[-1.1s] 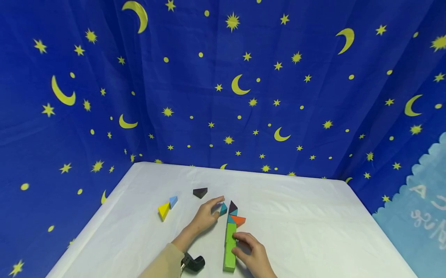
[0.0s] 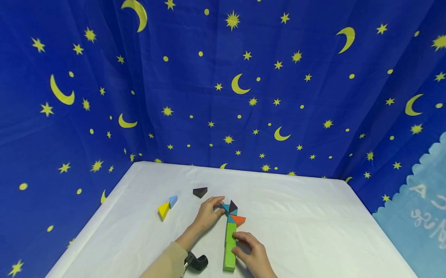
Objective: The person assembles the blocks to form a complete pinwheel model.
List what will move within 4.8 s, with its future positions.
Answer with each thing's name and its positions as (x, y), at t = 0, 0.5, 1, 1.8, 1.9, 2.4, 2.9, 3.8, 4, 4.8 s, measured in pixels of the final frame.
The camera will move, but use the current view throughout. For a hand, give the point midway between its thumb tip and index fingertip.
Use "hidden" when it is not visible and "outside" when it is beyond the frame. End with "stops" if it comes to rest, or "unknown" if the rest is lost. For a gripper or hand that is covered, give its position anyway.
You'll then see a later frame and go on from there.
dark brown trapezoid block: (200, 192) (200, 192) (200, 192) (200, 191) (200, 192) (204, 197) (203, 196) (203, 196) (206, 198) (219, 210)
left hand: (223, 204) (224, 204) (217, 196) (200, 188) (201, 189) (202, 192) (203, 192) (203, 194) (206, 196) (219, 207)

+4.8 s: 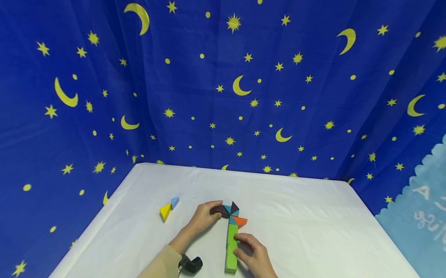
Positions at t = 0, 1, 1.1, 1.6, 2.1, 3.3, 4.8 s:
light blue triangular block: (174, 202) (174, 202) (174, 202) (174, 202) (174, 201) (215, 220) (209, 222)
left hand: (221, 209) (220, 204) (217, 202) (183, 193) (171, 199) (213, 218) (206, 218)

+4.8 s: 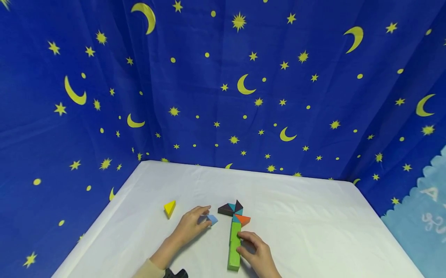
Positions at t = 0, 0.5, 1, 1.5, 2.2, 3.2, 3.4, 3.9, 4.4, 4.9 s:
light blue triangular block: (213, 219) (213, 219) (210, 215) (210, 215) (209, 218) (211, 219) (212, 219) (221, 217) (225, 217) (225, 217)
left hand: (209, 216) (211, 214) (206, 212) (207, 214) (207, 213) (210, 218) (211, 218) (219, 217) stops

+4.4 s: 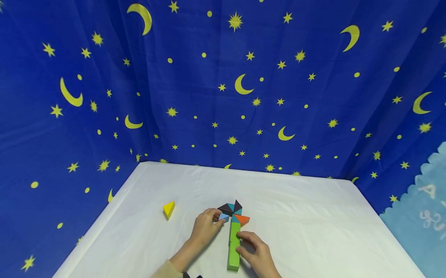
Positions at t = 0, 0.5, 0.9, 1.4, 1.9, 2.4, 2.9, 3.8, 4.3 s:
yellow triangular block: (169, 209) (169, 209) (169, 209) (169, 209) (169, 209) (169, 209) (169, 209) (168, 209) (197, 213)
left hand: (222, 217) (219, 216) (218, 214) (219, 217) (222, 216) (225, 216) (222, 212) (165, 209) (193, 214)

